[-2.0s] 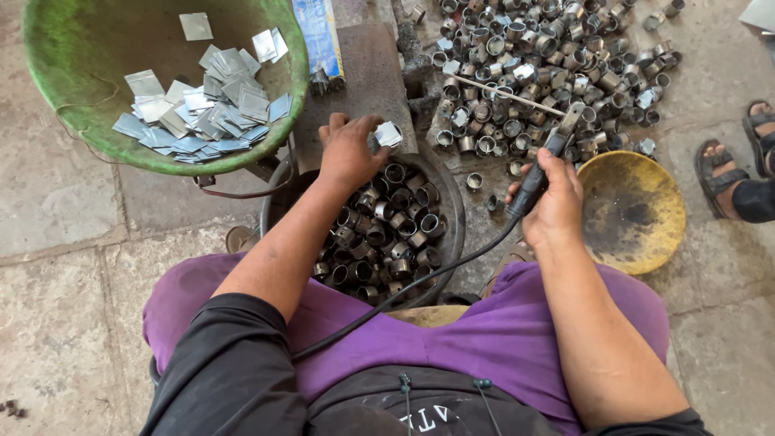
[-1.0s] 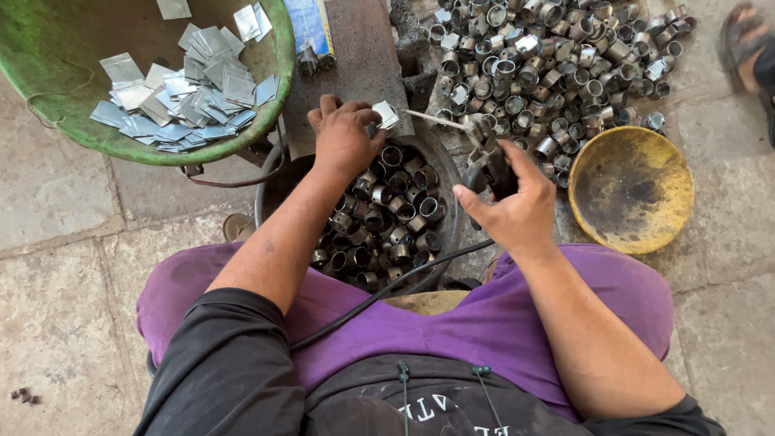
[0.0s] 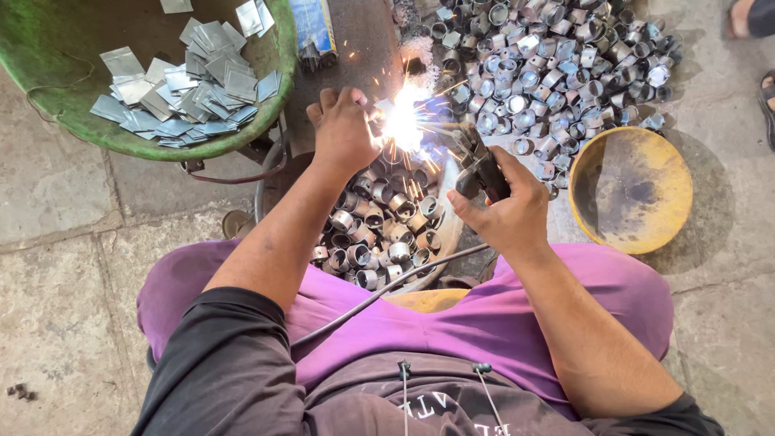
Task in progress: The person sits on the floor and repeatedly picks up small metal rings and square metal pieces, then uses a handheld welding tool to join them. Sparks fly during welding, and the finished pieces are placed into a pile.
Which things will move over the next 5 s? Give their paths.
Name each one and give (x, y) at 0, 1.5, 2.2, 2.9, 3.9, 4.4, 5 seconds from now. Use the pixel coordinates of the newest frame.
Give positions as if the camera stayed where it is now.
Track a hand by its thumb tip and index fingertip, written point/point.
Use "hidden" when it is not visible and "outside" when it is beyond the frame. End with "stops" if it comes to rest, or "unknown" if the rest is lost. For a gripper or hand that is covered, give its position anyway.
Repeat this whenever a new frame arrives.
black welding electrode holder with rod: (482, 167) (457, 167) (468, 163) (557, 148) (592, 151) (636, 144) (611, 146)
small steel ring: hidden (383, 118) (384, 122) (385, 125) (392, 101) (521, 45) hidden
small square metal plate: hidden (387, 111) (386, 115) (386, 119) (394, 96) (524, 37) hidden
left hand: (373, 137)/(375, 120) (340, 63)/(332, 38) (336, 64)/(329, 33) (379, 133)/(399, 87) (403, 115)/(401, 43) (436, 162)/(438, 132) (373, 222)/(365, 224)
right hand: (450, 192)/(476, 161) (425, 195)/(463, 145) (442, 185)/(480, 141) (551, 134)/(564, 121) (603, 129)/(600, 134) (672, 119)/(629, 137) (640, 116)/(612, 129)

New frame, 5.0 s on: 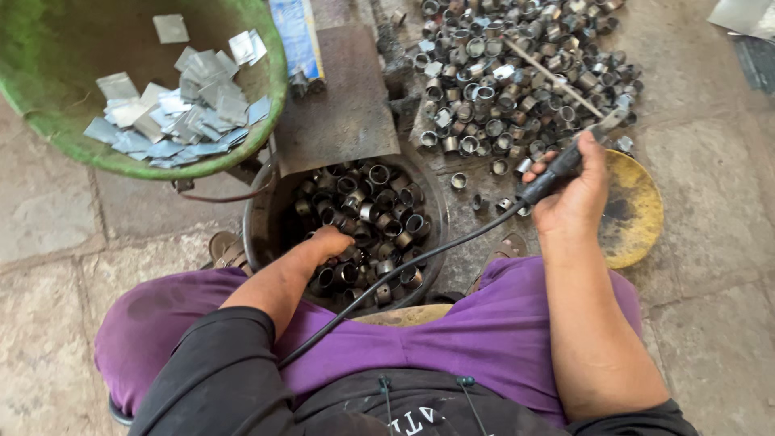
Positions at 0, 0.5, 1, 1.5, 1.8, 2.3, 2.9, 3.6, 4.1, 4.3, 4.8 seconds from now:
black welding electrode holder with rod: (569, 161) (571, 160) (575, 160) (571, 162) (547, 165) (554, 154) (537, 162) (517, 159) (510, 162) (504, 163) (489, 164)
small steel ring: hidden (385, 152) (365, 129) (375, 130) (375, 130) (375, 130) (375, 130) (375, 130) (368, 133) stops
small square metal plate: hidden hidden hidden hidden hidden hidden hidden (350, 115) (371, 127) stops
left hand: (354, 240)/(346, 242) (391, 161)/(378, 146) (361, 127)/(353, 112) (240, 112)/(249, 83) (234, 128)/(235, 109) (237, 111)/(223, 80) (238, 119)/(228, 99) (348, 130)/(337, 104) (371, 146)/(358, 117) stops
right hand: (591, 133)/(569, 146) (593, 134)/(576, 145) (592, 141)/(579, 148) (582, 138)/(564, 152) (564, 135)/(562, 142) (557, 137)/(555, 137) (542, 145)/(542, 146) (513, 145)/(520, 141) (495, 157)/(511, 144) (486, 161)/(506, 144) (460, 176)/(496, 147)

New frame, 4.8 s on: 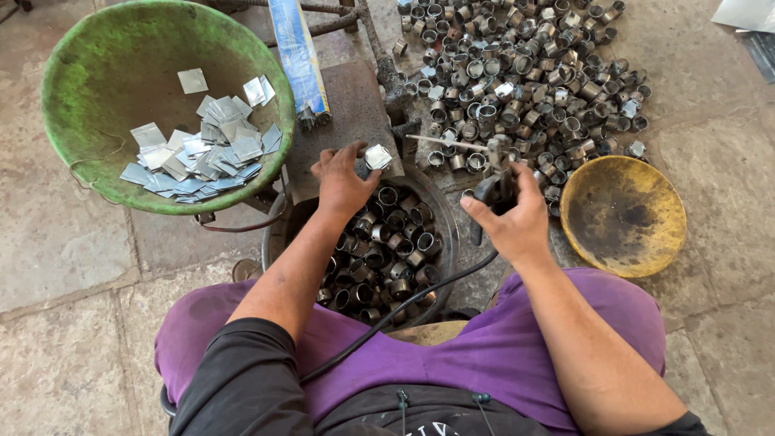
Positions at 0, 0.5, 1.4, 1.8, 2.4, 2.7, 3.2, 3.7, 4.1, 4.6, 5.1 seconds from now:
black welding electrode holder with rod: (494, 188) (467, 198) (456, 201) (454, 202) (475, 192) (445, 204) (433, 201) (430, 203) (432, 200) (427, 202) (569, 180)
left hand: (378, 174)/(365, 145) (377, 173)/(371, 164) (380, 181)/(372, 170) (361, 181)/(367, 164) (377, 173)/(365, 152) (336, 123)/(322, 95) (329, 115)/(315, 89) (328, 110)/(313, 86) (328, 113)/(314, 87) (329, 112)/(316, 87) (375, 168)/(375, 108)
right hand: (465, 201)/(501, 171) (434, 221)/(465, 178) (427, 224)/(453, 181) (426, 222)/(450, 192) (444, 205)/(483, 168) (416, 224)/(447, 178) (407, 226)/(433, 180) (402, 223)/(432, 181) (404, 223)/(430, 180) (403, 222)/(429, 185) (584, 140)/(572, 156)

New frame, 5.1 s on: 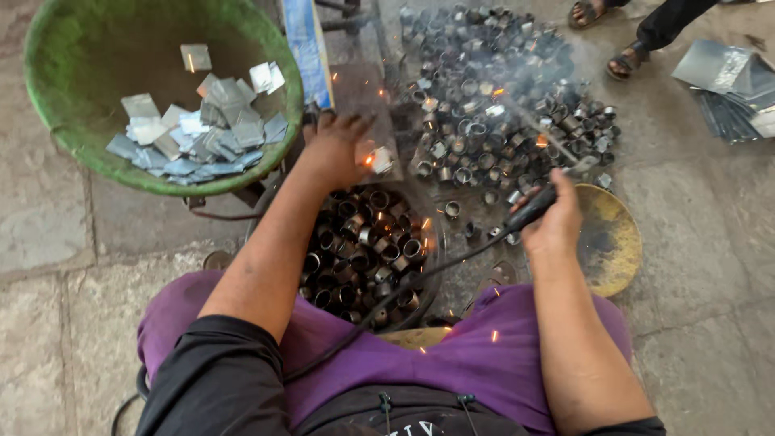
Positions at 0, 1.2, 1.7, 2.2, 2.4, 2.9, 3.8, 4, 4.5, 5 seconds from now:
black welding electrode holder with rod: (544, 200) (568, 205) (579, 209) (556, 199) (556, 197) (561, 194) (537, 185) (533, 183) (520, 184) (513, 187)
small steel ring: hidden hidden hidden hidden hidden (374, 255) (385, 186) (383, 184) (368, 158) (372, 153)
left hand: (366, 173)/(371, 116) (406, 236)/(429, 206) (403, 234)/(410, 209) (341, 291)/(353, 281) (352, 283)/(358, 274) (356, 283)/(359, 282) (373, 199)/(373, 163) (371, 199)/(369, 135) (373, 170)/(366, 133) (379, 170)/(366, 134)
right hand: (559, 165)/(547, 179) (580, 182)/(577, 187) (600, 187)/(591, 187) (568, 176)/(563, 184) (568, 173)/(565, 179) (572, 172)/(568, 178) (548, 161)/(542, 166) (541, 161)/(538, 167) (522, 165)/(524, 169) (512, 171)/(519, 171)

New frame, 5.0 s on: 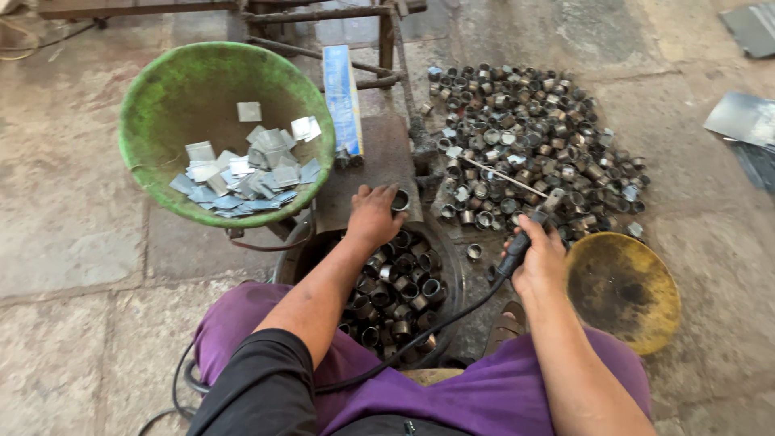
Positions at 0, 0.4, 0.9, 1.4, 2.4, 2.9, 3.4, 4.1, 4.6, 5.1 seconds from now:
black welding electrode holder with rod: (527, 235) (515, 237) (510, 244) (503, 239) (479, 235) (467, 235) (457, 237) (456, 238) (468, 238) (440, 239)
left hand: (404, 216)/(394, 184) (275, 181)/(280, 157) (295, 184)/(284, 169) (394, 212)/(389, 195) (384, 216)/(376, 182) (385, 214)/(381, 198) (385, 213)/(384, 204) (379, 214)/(380, 201) (377, 206)/(374, 178) (347, 180)/(335, 152)
right hand: (524, 219)/(531, 220) (511, 223)/(515, 223) (505, 226)/(511, 226) (494, 229)/(502, 225) (454, 247)/(483, 218) (436, 254)/(470, 218) (430, 258)/(463, 222) (430, 257)/(457, 226) (437, 249)/(473, 217) (413, 261)/(444, 224)

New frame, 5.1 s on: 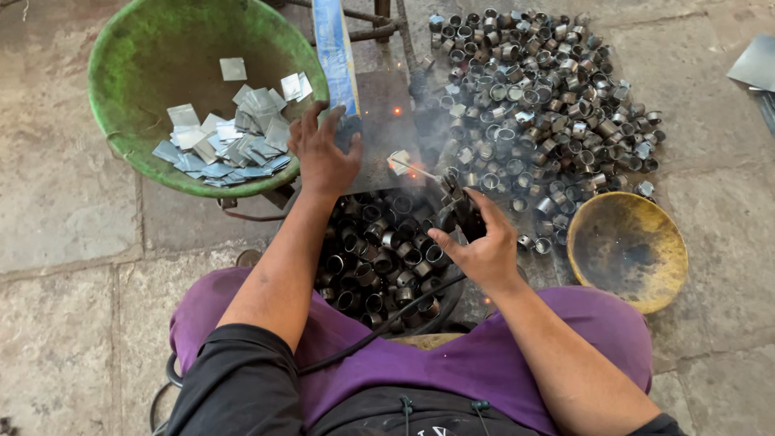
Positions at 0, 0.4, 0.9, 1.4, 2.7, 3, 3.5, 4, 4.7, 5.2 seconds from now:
black welding electrode holder with rod: (460, 208) (452, 206) (460, 203) (490, 201) (475, 207) (482, 210) (568, 211) (579, 204) (602, 202) (589, 201)
left hand: (355, 140)/(342, 109) (352, 134)/(340, 106) (349, 131)/(335, 103) (348, 126)/(330, 98) (351, 128)/(339, 100) (352, 125)/(338, 96) (399, 182)/(406, 131) (406, 171)/(409, 121) (432, 224)/(435, 210) (401, 251)/(402, 248)
right hand: (430, 233)/(465, 192) (430, 231)/(460, 193) (429, 224)/(464, 177) (477, 196)/(486, 183) (450, 224)/(473, 207) (457, 220)/(479, 207) (584, 178)/(574, 188) (596, 181)/(579, 191) (628, 180)/(606, 184) (608, 179)/(588, 186)

